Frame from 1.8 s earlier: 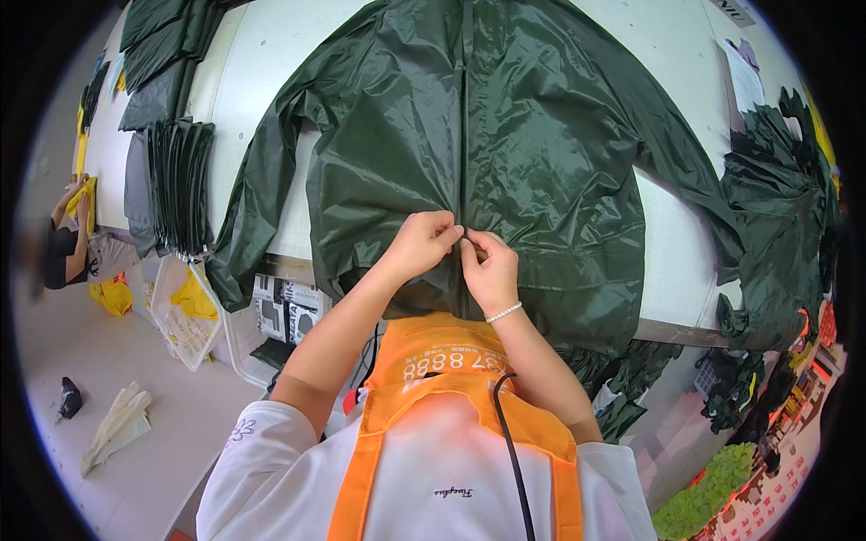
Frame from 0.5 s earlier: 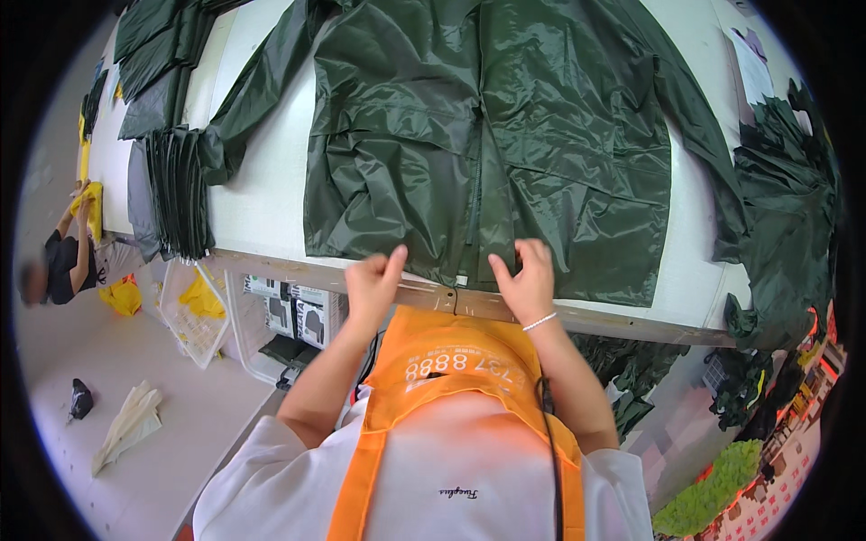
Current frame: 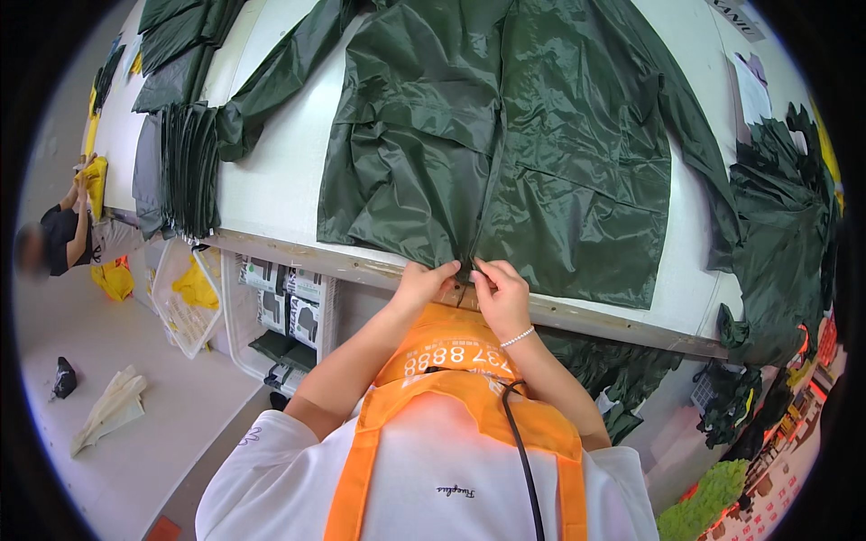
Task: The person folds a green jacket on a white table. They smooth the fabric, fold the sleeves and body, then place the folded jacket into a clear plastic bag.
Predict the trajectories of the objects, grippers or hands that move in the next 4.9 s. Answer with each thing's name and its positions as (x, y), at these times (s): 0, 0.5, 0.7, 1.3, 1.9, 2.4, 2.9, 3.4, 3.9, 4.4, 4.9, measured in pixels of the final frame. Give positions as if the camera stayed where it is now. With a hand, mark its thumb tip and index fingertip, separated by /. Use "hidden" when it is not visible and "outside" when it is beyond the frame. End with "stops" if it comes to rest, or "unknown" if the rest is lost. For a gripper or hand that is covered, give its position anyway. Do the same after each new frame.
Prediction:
dark green rain jacket: (498, 142) (499, 139) (507, 131) (481, 137) (601, 280) (436, 440) (539, 484) (485, 172) (458, 146) (445, 133) (471, 118)
left hand: (456, 263)/(450, 266) (461, 266)/(461, 258) (454, 267)/(464, 267) (315, 221)/(280, 220) (582, 342)/(585, 326) outside (265, 467)/(279, 449) (399, 221)/(349, 180) (249, 153)/(251, 154) (242, 154)/(240, 155) (345, 3)/(318, 2)
right hand: (478, 273)/(479, 262) (467, 281)/(469, 272) (468, 288)/(464, 268) (678, 146)/(694, 137) (604, 224)/(597, 210) (668, 349)/(675, 333) unknown

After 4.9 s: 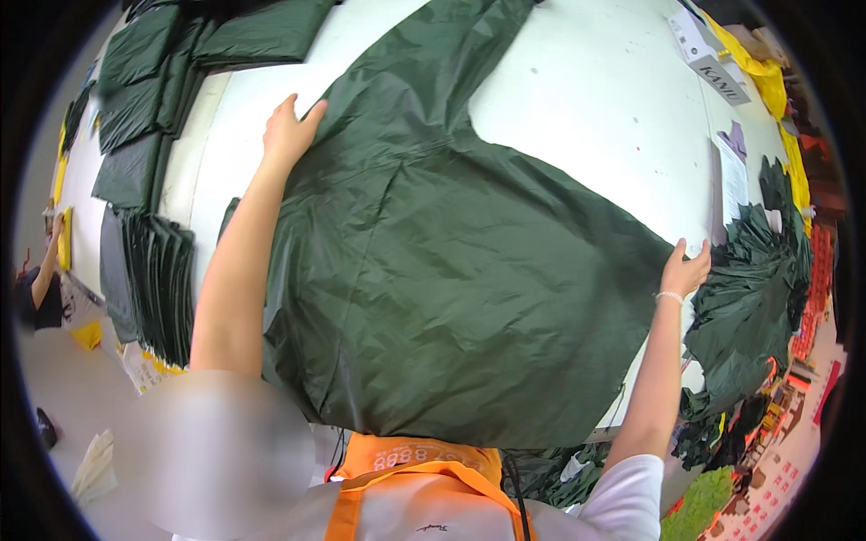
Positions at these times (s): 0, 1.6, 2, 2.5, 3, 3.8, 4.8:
dark green rain jacket: (460, 277) (446, 283) (451, 296) (444, 264) (475, 303) (500, 346) (488, 278)
left hand: (325, 108)/(293, 96) (330, 326)/(304, 292) (308, 391)/(284, 390) (286, 408)/(286, 401) (286, 387)/(292, 392) (225, 410)/(242, 392) (264, 326)/(255, 330)
right hand: (679, 243)/(690, 248) (507, 309)/(526, 276) (508, 308)/(525, 277) unknown

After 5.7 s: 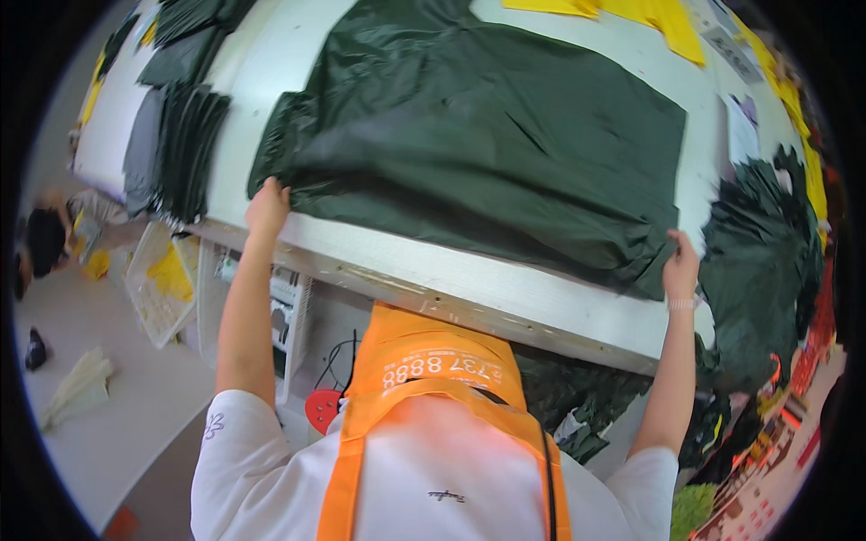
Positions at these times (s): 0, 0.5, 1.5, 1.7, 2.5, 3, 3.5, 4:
dark green rain jacket: (480, 156) (521, 161) (529, 165) (524, 164) (517, 144) (486, 141) (501, 138) (496, 190)
left hand: (286, 189)/(275, 191) (456, 166)/(471, 133) unknown
right hand: (676, 251)/(669, 233) (645, 245)/(659, 251) (686, 267)/(682, 265) (659, 214)/(666, 226) (681, 206)/(691, 194) (631, 123)/(633, 94) (654, 121)/(651, 96) (592, 287)/(607, 255)

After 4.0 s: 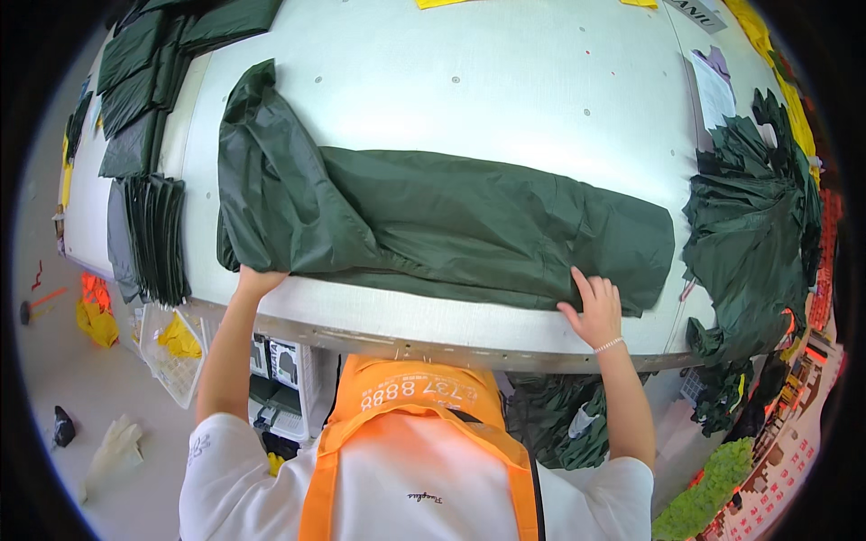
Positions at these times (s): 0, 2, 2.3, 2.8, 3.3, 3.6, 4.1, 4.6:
dark green rain jacket: (447, 227) (385, 306) (492, 295) (508, 268) (552, 279) (547, 286) (482, 262) (478, 263)
left hand: (291, 266)/(270, 236) (266, 207)/(264, 195) (251, 214)/(263, 197) (394, 263)/(378, 202) (382, 257)/(370, 199) unknown

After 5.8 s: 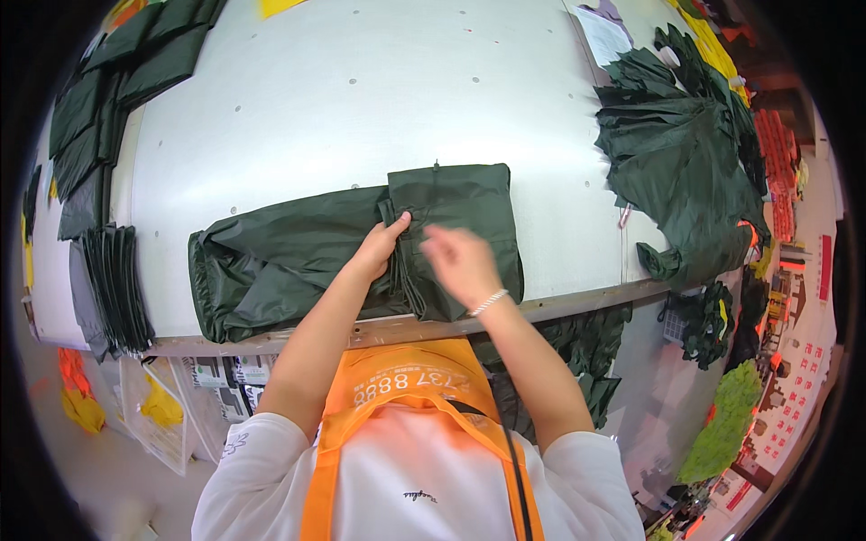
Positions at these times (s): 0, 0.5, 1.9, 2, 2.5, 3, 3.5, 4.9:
dark green rain jacket: (372, 254) (359, 259) (251, 266) (256, 265) (274, 289) (259, 284) (229, 273) (216, 270)
folded dark green rain pants: (84, 206) (84, 206) (84, 206) (84, 206) (81, 206) (150, 172) (268, 187) (304, 241)
left hand: (409, 212)/(409, 221) (399, 212)/(409, 219) (314, 289)/(304, 236) (316, 287)/(307, 238) (335, 287)/(327, 237) (321, 287)/(315, 238) (310, 280)/(300, 238) (152, 313)/(152, 304)
right hand: (438, 240)/(446, 220) (453, 230)/(458, 196) (336, 264)/(337, 214) (329, 262)/(340, 212) (101, 192)/(108, 196) (198, 138)/(201, 139) (350, 160)/(346, 171) (342, 278)/(319, 241)

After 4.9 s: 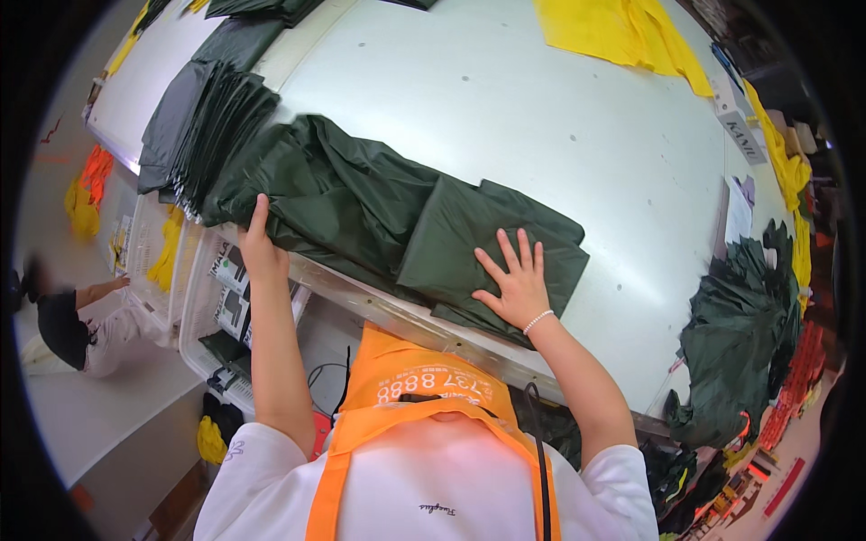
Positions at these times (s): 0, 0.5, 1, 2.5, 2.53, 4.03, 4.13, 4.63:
dark green rain jacket: (372, 210) (494, 268) (511, 262) (465, 195) (451, 188) (565, 302) (549, 337) (408, 310)
dark green storage pouch: hidden hidden hidden hidden hidden (425, 199) (435, 203) (442, 192)
left hand: (267, 199)/(269, 189) (494, 335)/(505, 329) (472, 266)/(466, 215) (430, 265)/(414, 253) (427, 257)/(413, 245) (421, 260)/(426, 235) (424, 257)/(433, 241) (451, 225)/(453, 218)
right hand: (476, 294)/(479, 251) (619, 234)/(591, 211) (557, 288)/(574, 273) (423, 259)/(456, 220) (403, 247)/(445, 208) (543, 324)/(557, 320) (524, 351)/(543, 340) (421, 389)/(430, 351)

